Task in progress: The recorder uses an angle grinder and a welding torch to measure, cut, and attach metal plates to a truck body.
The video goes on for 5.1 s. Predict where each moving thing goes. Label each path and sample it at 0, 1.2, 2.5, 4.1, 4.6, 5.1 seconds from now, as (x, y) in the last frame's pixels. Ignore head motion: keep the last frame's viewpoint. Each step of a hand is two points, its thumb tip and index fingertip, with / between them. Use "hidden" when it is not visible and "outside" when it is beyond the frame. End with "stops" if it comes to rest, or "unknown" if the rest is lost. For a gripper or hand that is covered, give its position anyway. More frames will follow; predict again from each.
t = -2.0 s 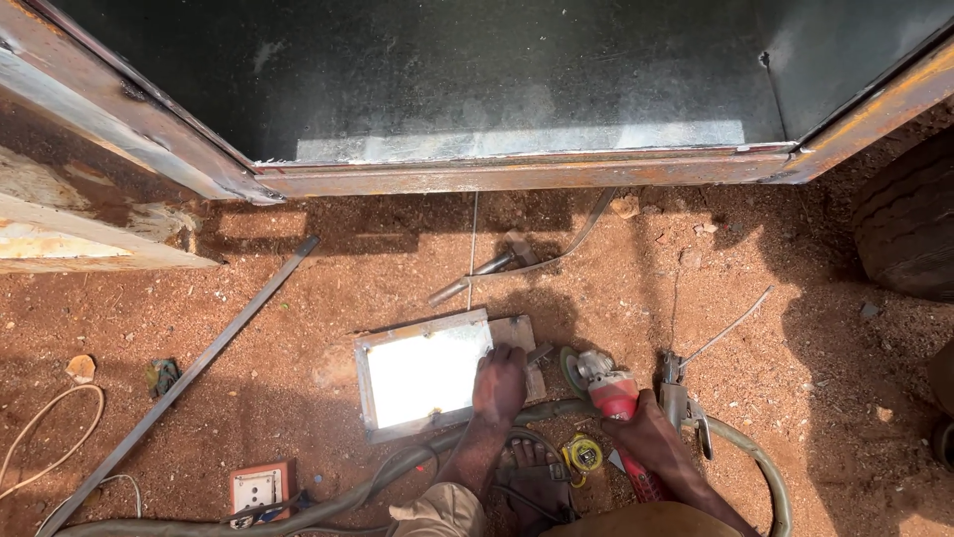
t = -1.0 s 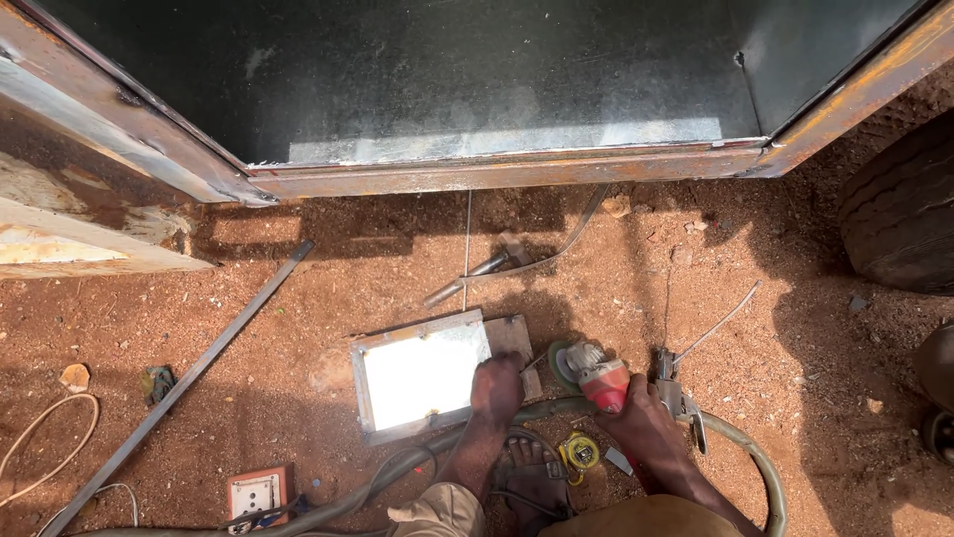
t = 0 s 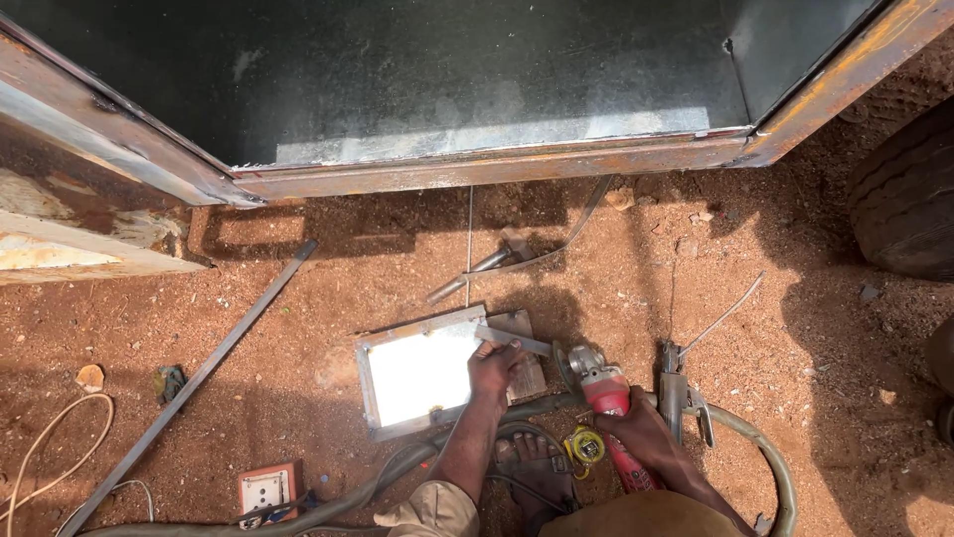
red angle grinder: (607, 398) (597, 385) (535, 394) hidden hidden hidden
short flat metal strip: (514, 340) (495, 330) (509, 334) stops
left hand: (517, 345)/(515, 343) (500, 331)/(500, 333) (539, 534)/(551, 498) unknown
right hand: (597, 420)/(616, 400) (589, 419)/(623, 387) (542, 364)/(521, 359) (544, 324)/(535, 325) outside outside

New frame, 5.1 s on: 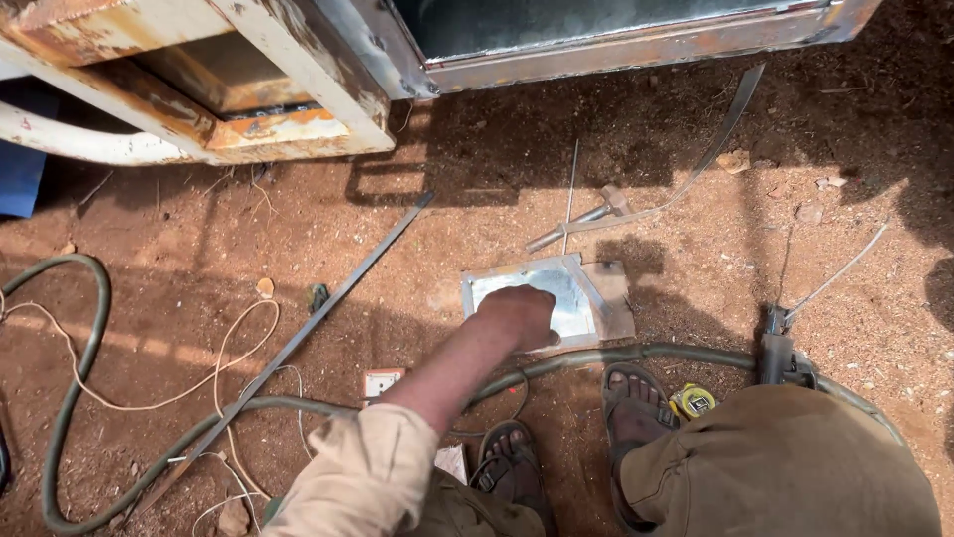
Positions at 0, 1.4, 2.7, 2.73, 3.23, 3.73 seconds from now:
short flat metal strip: (589, 289) (571, 311) (568, 309) stops
left hand: (551, 340)/(544, 313) (569, 310)/(564, 295) (561, 312)/(560, 300) (561, 312)/(560, 300) (559, 313)/(560, 302) (533, 294)/(531, 286)
right hand: (850, 432)/(819, 409) (581, 310)/(582, 300) (583, 313)/(577, 299) (583, 313)/(578, 300) (583, 315)/(576, 300) (607, 326)/(600, 318)

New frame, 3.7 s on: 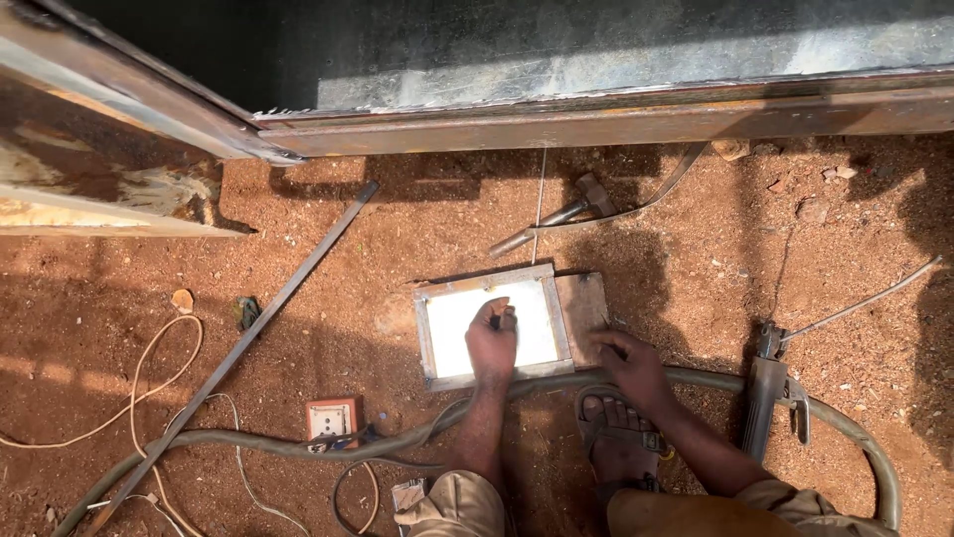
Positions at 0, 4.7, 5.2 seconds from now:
long flat steel bar: (236, 355) outside outside

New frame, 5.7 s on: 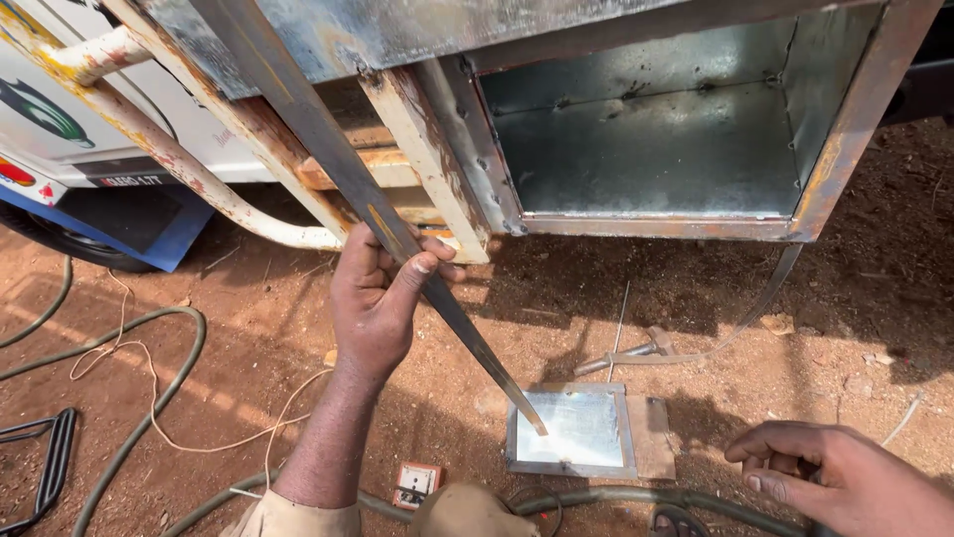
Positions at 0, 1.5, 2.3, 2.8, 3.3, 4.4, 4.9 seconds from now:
long flat steel bar: (373, 209) (422, 214) (423, 228) (425, 233) (412, 231) (428, 207) (420, 263)
left hand: (424, 254)/(412, 230) (462, 268)/(467, 264) (462, 277)/(466, 275) (466, 282)/(468, 271) (466, 293)/(465, 275) (493, 350)/(488, 332) (507, 383)/(506, 366)
right hand: (759, 480)/(743, 462) (760, 489)/(750, 472) (787, 510)/(770, 487) stops

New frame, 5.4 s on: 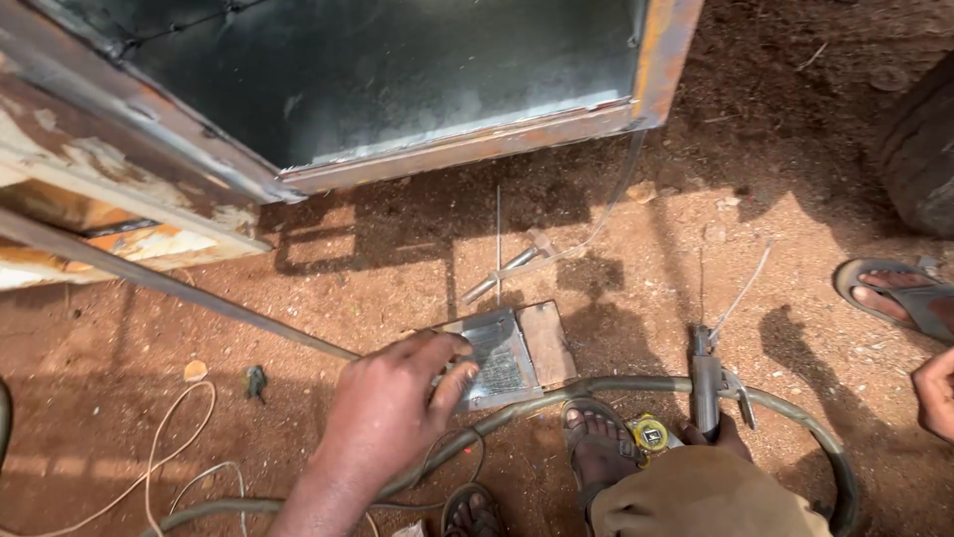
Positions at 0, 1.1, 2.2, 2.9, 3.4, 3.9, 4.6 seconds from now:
long flat steel bar: (186, 292) (223, 286) (228, 301) (222, 299) stops
welding electrode holder with rod: (707, 382) (518, 519) (446, 519) (472, 509) (464, 500) (461, 516) (463, 506)
left hand: (458, 370)/(450, 349) (253, 336)/(258, 322) (241, 342)/(247, 329) (260, 344)/(250, 315) (260, 344)/(264, 323) (264, 344)/(268, 323) (272, 348)/(263, 319)
right hand: (895, 348)/(877, 360) (609, 502)/(583, 479) (506, 519)/(500, 490) (536, 499)/(515, 482) (522, 499)/(514, 483) (519, 508)/(511, 494) (520, 509)/(508, 484)

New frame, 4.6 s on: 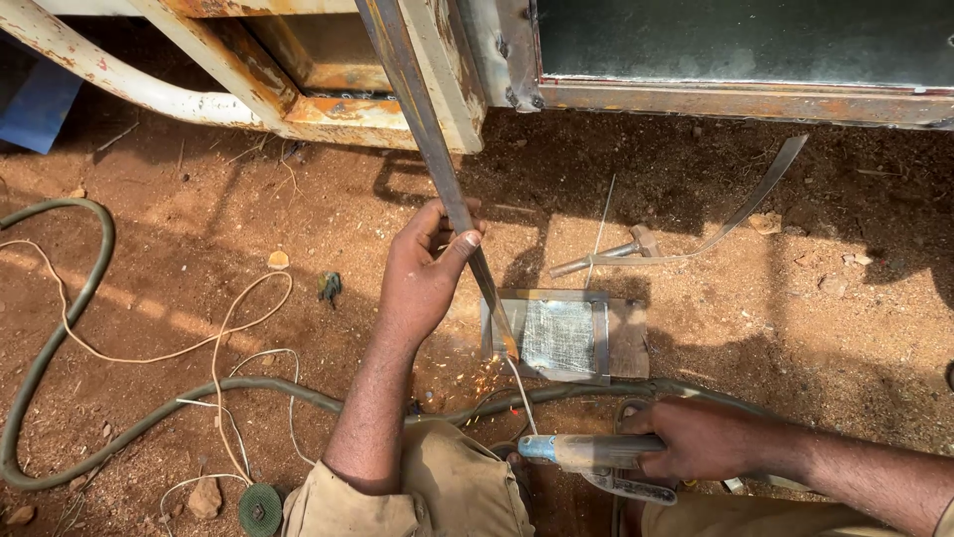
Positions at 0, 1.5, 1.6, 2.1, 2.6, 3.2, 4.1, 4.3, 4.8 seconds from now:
welding electrode holder with rod: (586, 450) (780, 367) (758, 372) (739, 376) (740, 378) (742, 379) (733, 376) stops
left hand: (476, 236)/(474, 207) (613, 341)/(591, 333) (616, 348)/(595, 339) (611, 349)/(593, 342) (609, 349)/(593, 340) (610, 348)/(597, 341) (605, 347)/(592, 342) stops
right hand: (643, 472)/(622, 448) (748, 404)/(796, 386) (738, 410)/(783, 390) (719, 420)/(752, 405) (716, 424)/(755, 410) (714, 429)/(743, 422) (711, 419)/(733, 411) stops

